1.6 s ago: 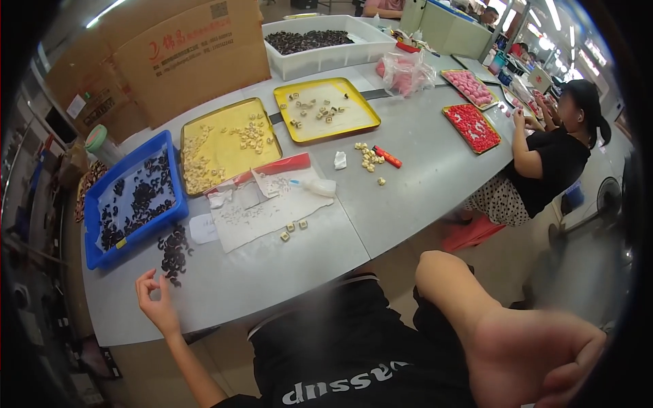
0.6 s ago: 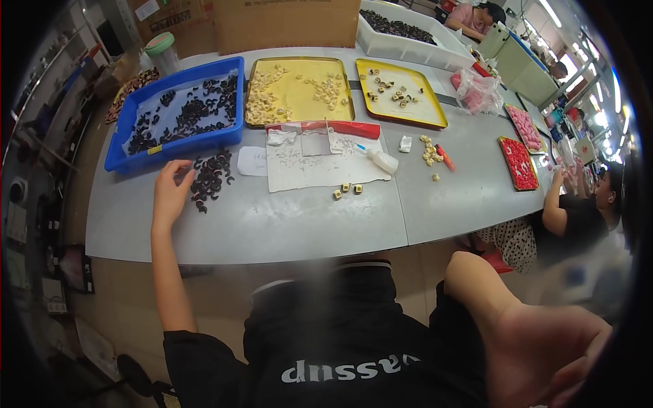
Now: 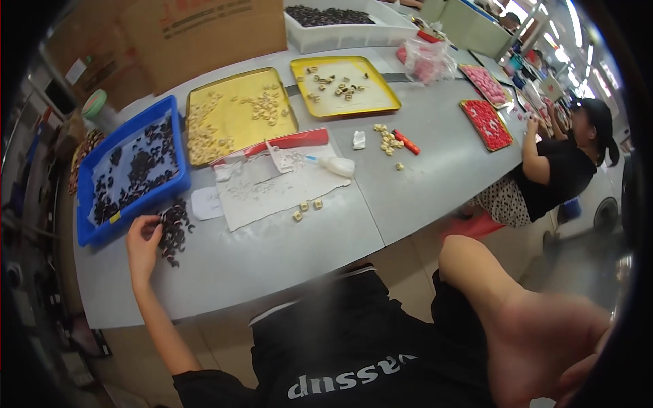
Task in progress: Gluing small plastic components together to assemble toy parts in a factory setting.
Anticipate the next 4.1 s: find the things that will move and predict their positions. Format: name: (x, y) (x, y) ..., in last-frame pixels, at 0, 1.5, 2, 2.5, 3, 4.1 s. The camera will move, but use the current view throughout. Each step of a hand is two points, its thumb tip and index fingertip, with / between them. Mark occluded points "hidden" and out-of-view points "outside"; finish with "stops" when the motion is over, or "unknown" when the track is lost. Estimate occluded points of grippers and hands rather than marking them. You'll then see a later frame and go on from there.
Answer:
translucent glue bottle with blue nozzle: (338, 166) (341, 164) (364, 144) (331, 131) (315, 160) (311, 164)
black C-shaped plastic piece: hidden hidden (147, 219) (285, 201) (289, 220) (289, 217)
left hand: (159, 228)/(158, 221) (164, 229)/(158, 224) (154, 224)/(147, 220) (287, 211)/(279, 198) (292, 230)/(279, 208) (299, 229)/(278, 206)

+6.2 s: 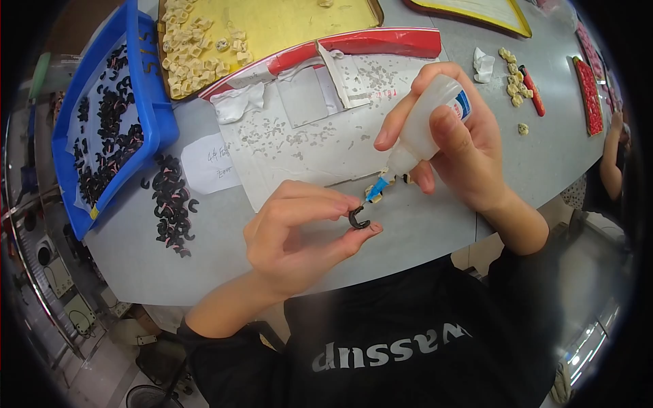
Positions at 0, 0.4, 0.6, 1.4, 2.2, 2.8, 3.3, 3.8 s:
translucent glue bottle with blue nozzle: (426, 124) (432, 119) (450, 104) (452, 112) stops
black C-shaped plastic piece: (356, 219) (352, 217) (350, 214) (319, 180) (324, 176) (318, 196) (335, 216) (343, 227)
cream plastic toy head: hidden hidden hidden hidden (509, 86) (382, 156) (355, 211) (354, 224)
left hand: (367, 231)/(337, 208) (366, 229)/(335, 205) (361, 223)/(328, 201) (337, 187)/(301, 165) (337, 185)/(307, 164) (337, 205)/(291, 195) (352, 228)/(307, 213) (352, 232)/(321, 235)
right hand: (452, 101)/(418, 86) (459, 95)/(421, 82) (489, 77)/(438, 57) (448, 128)/(459, 108) (513, 95)/(516, 85) (404, 166)/(388, 137) (368, 221)/(340, 191) (364, 235)/(365, 195)

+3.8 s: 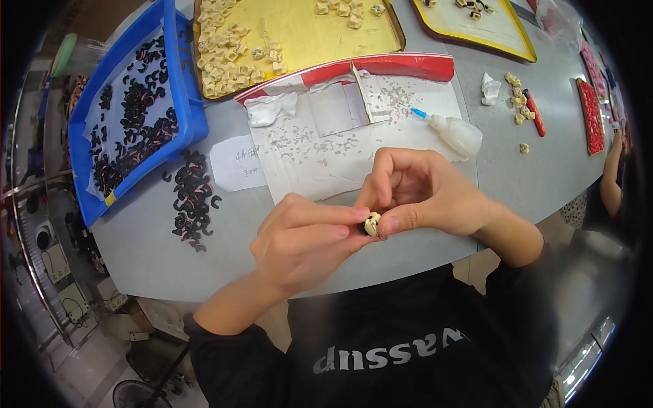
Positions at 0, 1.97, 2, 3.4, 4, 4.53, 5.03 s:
black C-shaped plastic piece: (362, 227) hidden hidden hidden hidden (362, 257) (362, 261)
cream plastic toy head: (372, 224) (380, 276) (381, 276) (373, 246) (371, 253) stops
left hand: (368, 233)/(343, 233) (374, 301)/(351, 279) (372, 303)/(355, 279) (365, 259)/(365, 193) (367, 265)/(373, 203) (361, 263)/(377, 204) (367, 264)/(377, 209)
right hand: (382, 234)/(384, 199) (394, 287)/(399, 207) (394, 287)/(400, 207) (379, 259)/(368, 228) (377, 267)/(365, 238) unknown

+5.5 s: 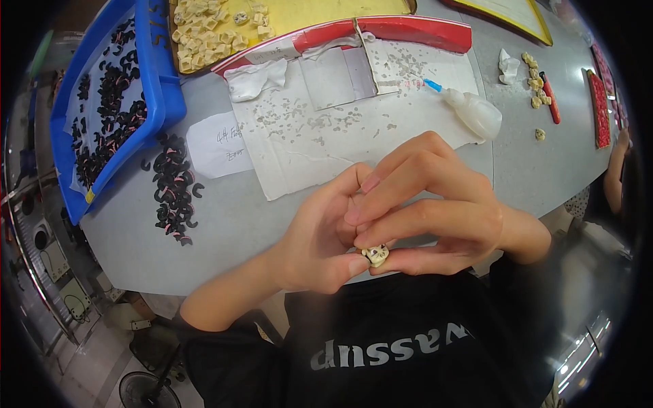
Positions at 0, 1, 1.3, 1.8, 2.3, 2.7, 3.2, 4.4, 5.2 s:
left hand: (369, 266)/(387, 196) (378, 263)/(387, 185) (376, 266)/(386, 191) (375, 264)/(386, 190) (376, 265)/(380, 193) (373, 266)/(374, 201) (373, 264)/(366, 205) (371, 262)/(370, 204) (371, 261)/(372, 203)

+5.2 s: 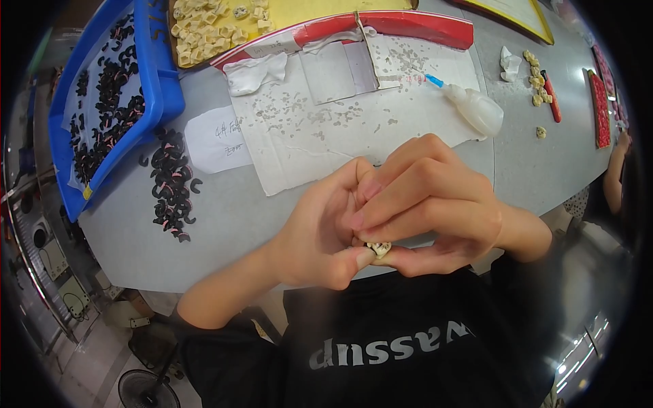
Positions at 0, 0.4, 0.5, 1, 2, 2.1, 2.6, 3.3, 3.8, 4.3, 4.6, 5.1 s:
translucent glue bottle with blue nozzle: (476, 109) (476, 109) (476, 109) (476, 109) (476, 109) (476, 109) (476, 109) (476, 109) (476, 109) (476, 109) (476, 109) (496, 137)
black C-shaped plastic piece: (371, 252) (372, 252) (372, 251) (372, 252) (388, 193) (380, 187) hidden hidden hidden (387, 174) stops
cream plastic toy head: (380, 249) (380, 249) (380, 249) (380, 250) (396, 192) (387, 187) (392, 176) stops
left hand: (371, 258)/(373, 198) (372, 259)/(376, 199) (372, 260)/(376, 200) (373, 260)/(377, 200) (381, 199)/(384, 184) (373, 193)/(382, 182) (371, 192)/(387, 176) unknown

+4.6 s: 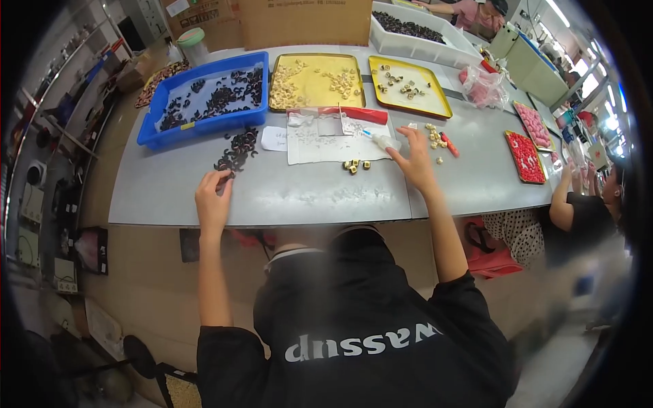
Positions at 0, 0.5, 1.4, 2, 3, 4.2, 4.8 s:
translucent glue bottle with blue nozzle: (385, 143) (390, 142) (400, 118) (363, 100) (374, 113) (370, 114) (368, 112)
black C-shaped plastic piece: hidden (220, 169) (336, 163) (348, 142) (348, 153) (345, 157) (344, 160)
left hand: (230, 182)/(228, 172) (224, 180)/(225, 172) (328, 161)/(336, 154) (341, 137)/(348, 140) (348, 154)/(353, 151) (349, 167)/(349, 150) (348, 170)/(348, 152)
right hand: (395, 148)/(401, 130) (395, 152)/(399, 137) (413, 126)/(407, 118) (378, 105)/(366, 102) (396, 105)/(375, 110) (389, 108)/(374, 118) (386, 109)/(373, 118)

